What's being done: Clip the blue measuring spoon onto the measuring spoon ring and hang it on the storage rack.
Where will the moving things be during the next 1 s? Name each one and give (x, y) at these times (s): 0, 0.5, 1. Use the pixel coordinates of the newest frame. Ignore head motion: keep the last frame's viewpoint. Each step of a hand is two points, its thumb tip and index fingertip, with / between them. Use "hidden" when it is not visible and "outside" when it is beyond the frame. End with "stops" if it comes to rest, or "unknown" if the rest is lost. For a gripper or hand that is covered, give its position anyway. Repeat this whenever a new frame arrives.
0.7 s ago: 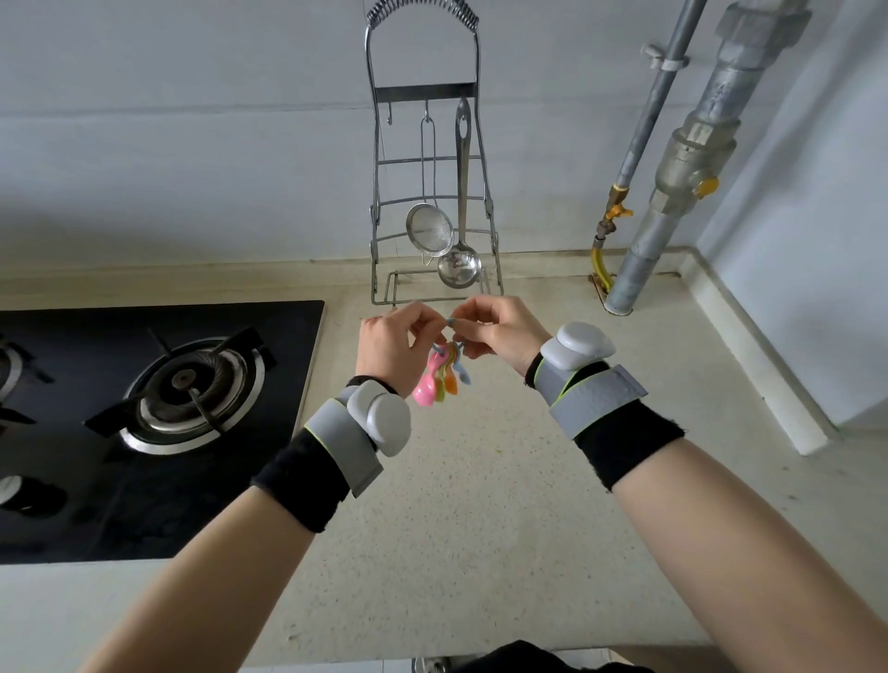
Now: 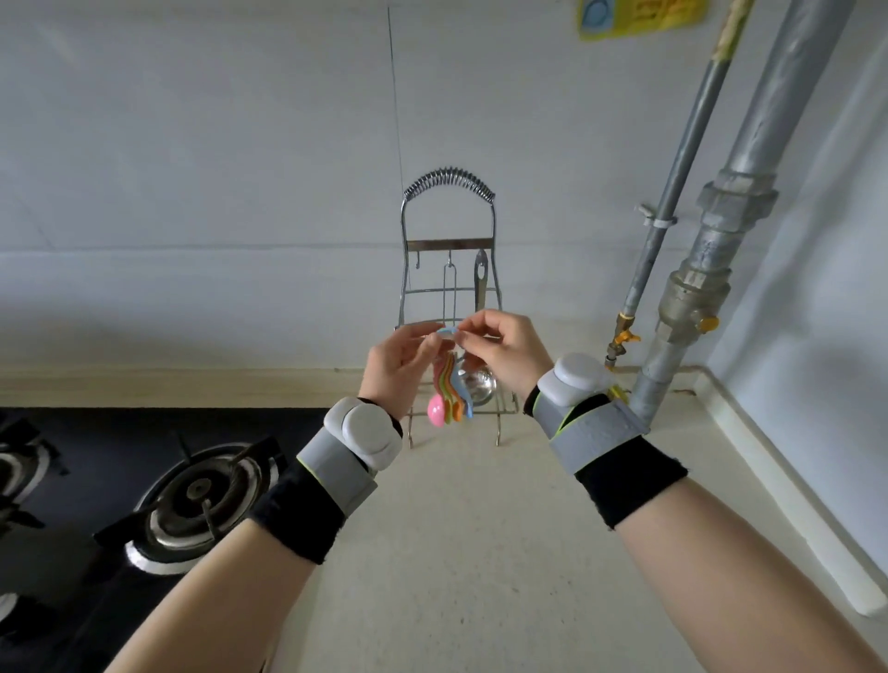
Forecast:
colorful measuring spoon set on a ring: (448, 382) (440, 324) (415, 307)
left hand: (438, 334)/(445, 328) (419, 283)/(424, 284) (402, 265)/(407, 270)
right hand: (453, 333)/(456, 336) (445, 286)/(444, 281) (426, 277)/(424, 276)

